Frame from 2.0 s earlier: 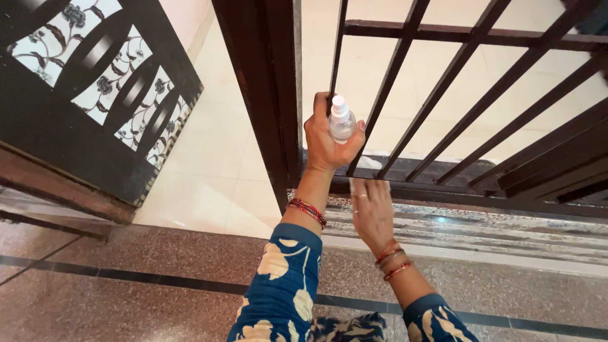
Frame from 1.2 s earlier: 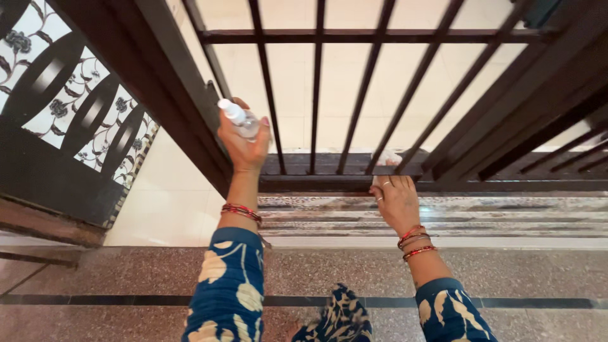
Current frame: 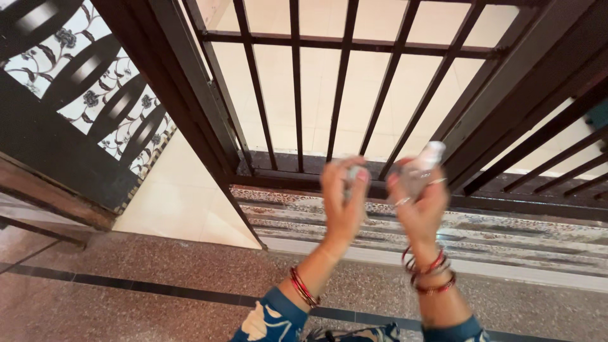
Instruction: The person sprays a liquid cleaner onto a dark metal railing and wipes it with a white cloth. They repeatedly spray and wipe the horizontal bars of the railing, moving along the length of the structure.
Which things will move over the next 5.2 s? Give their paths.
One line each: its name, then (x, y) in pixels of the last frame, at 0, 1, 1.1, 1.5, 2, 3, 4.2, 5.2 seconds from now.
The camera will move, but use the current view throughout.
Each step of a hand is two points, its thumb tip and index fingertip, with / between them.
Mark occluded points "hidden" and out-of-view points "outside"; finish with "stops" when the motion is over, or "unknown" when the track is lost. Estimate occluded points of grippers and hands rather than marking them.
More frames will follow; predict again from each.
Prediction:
clear spray bottle with white nozzle: (418, 169) (483, 93) (482, 95) (465, 95) (470, 95) (470, 96) stops
white cloth: (352, 177) (227, 73) (232, 92) (258, 152) (273, 140) (281, 176) (319, 177) (339, 186)
left hand: (364, 172)/(366, 161) (222, 67)/(222, 58) (230, 85)/(231, 80) (252, 141)/(249, 136) (281, 130)/(251, 110) (270, 170)/(261, 157) (310, 171)/(302, 155) (329, 171)/(324, 155)
right hand: (394, 178)/(408, 163) (462, 82)/(481, 69) (464, 83)/(484, 71) (450, 88)/(475, 73) (458, 83)/(481, 71) (463, 92)/(492, 67) (463, 87)/(491, 73) (462, 84)/(502, 70)

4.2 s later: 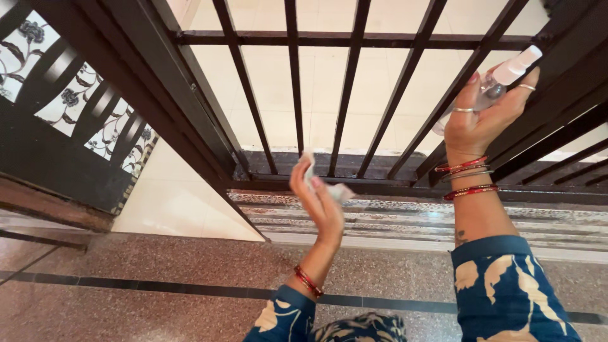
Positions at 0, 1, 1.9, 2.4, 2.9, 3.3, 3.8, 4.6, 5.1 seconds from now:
white cloth: (325, 184) (346, 190) (379, 171) (423, 135) (408, 164) (364, 153) (377, 128) (330, 84) (340, 154)
left hand: (315, 180)/(305, 161) (335, 176)/(327, 158) (381, 160)/(379, 162) (431, 144)/(420, 115) (406, 171)/(405, 156) (354, 155)/(343, 127) (395, 148)/(392, 124) (338, 110)/(328, 82) (341, 166)/(337, 145)
right hand: (478, 77)/(510, 60) (476, 74)/(522, 56) (474, 74)/(521, 57) (474, 73)/(512, 58) (475, 70)/(512, 59) (476, 71)/(516, 58) (476, 72)/(518, 58) (481, 77)/(519, 59) (484, 76)/(525, 59)

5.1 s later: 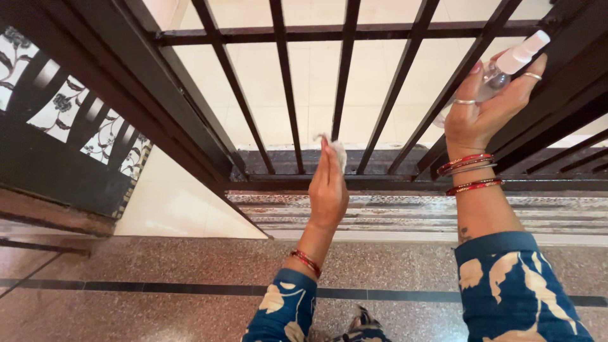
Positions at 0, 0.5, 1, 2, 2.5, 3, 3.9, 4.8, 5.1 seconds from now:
clear spray bottle with white nozzle: (492, 81) (494, 82) (496, 80) (496, 78) (500, 80) (503, 84) (511, 80) stops
white cloth: (335, 152) (260, 127) (293, 135) (262, 118) (277, 177) (206, 108) (252, 181) (400, 177) (359, 175)
left hand: (337, 164)/(331, 143) (255, 146)/(237, 126) (310, 155)/(306, 133) (269, 133)/(246, 113) (277, 196)/(269, 169) (219, 126)/(181, 102) (266, 189)/(249, 178) (414, 193)/(415, 175) (364, 187)/(362, 179)
right hand: (480, 67)/(522, 48) (484, 78)/(524, 49) (483, 73)/(520, 48) (482, 78)/(521, 48) (487, 70)/(517, 46) (491, 67)/(504, 62) (498, 65)/(502, 60) (492, 69)/(551, 41) (499, 71)/(540, 49)

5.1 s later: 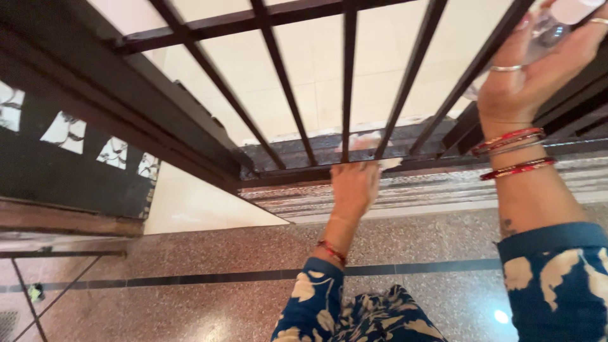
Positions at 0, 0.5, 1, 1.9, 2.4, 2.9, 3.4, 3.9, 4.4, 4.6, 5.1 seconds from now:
clear spray bottle with white nozzle: (544, 36) (536, 34) (550, 36) (540, 37) (541, 31) (535, 36) (531, 35) (530, 35) (538, 34) (532, 36) (529, 34)
white cloth: (372, 158) (294, 179) (207, 107) (246, 135) (254, 110) (270, 165) (293, 81) (306, 148) (361, 67) (356, 82) (343, 147)
left hand: (379, 170)/(376, 162) (291, 194)/(289, 176) (214, 127)/(175, 109) (261, 149)/(248, 129) (258, 120)/(258, 115) (285, 175)/(279, 160) (295, 93)/(299, 88) (308, 161)/(305, 147) (354, 83)/(354, 69) (352, 93)/(353, 92) (342, 163)/(340, 148)
right hand: (529, 24)/outside (522, 23)/(508, 13) (533, 23)/(529, 17) (528, 30)/(538, 15) (523, 29)/outside (519, 33)/outside (517, 37)/outside (516, 37)/outside (517, 21)/outside (513, 28)/outside (510, 27)/outside

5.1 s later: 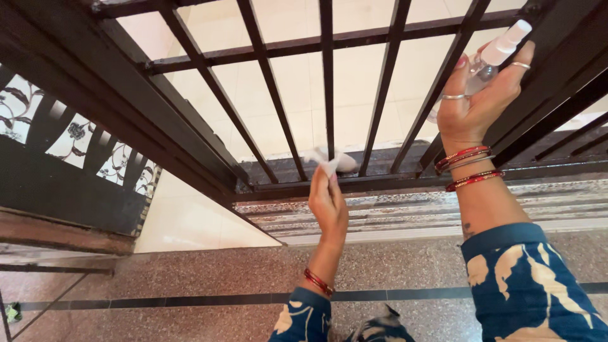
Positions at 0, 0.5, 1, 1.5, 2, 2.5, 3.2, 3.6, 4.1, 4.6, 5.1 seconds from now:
white cloth: (333, 162) (393, 89) (381, 154) (398, 149) (419, 142) (376, 164) (393, 134) (370, 176) (354, 107) (342, 171) (280, 119)
left hand: (332, 176)/(330, 164) (388, 106)/(384, 89) (376, 154)/(377, 150) (406, 168)/(405, 156) (414, 141)/(413, 141) (377, 182)/(379, 170) (377, 149)/(386, 131) (357, 185)/(360, 171) (354, 126)/(349, 107) (340, 181)/(340, 173) (282, 144)/(254, 125)
right hand: (466, 65)/(516, 37) (462, 60)/(505, 43) (465, 61)/(513, 40) (460, 63)/(510, 38) (459, 62)/(501, 43) (462, 65)/(507, 41) (463, 64)/(504, 47) (466, 71)/(523, 38) stops

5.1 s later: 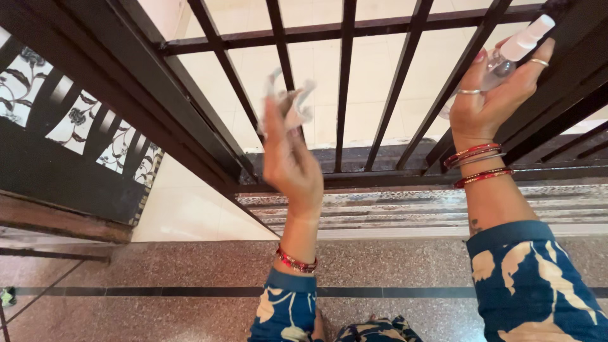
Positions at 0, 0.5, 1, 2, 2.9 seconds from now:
clear spray bottle with white nozzle: (498, 68) (499, 68) (505, 67) (505, 65) (516, 71)
white cloth: (290, 105) (312, 161) (228, 153) (224, 178) (265, 181)
left hand: (291, 130)/(264, 109) (311, 171)/(301, 158) (243, 159)/(224, 147) (233, 189)/(211, 178) (267, 196)/(257, 182)
right hand: (486, 65)/(540, 32) (485, 64)/(547, 34) (493, 65)/(544, 33) (493, 65)/(545, 28) (502, 55)/(491, 54)

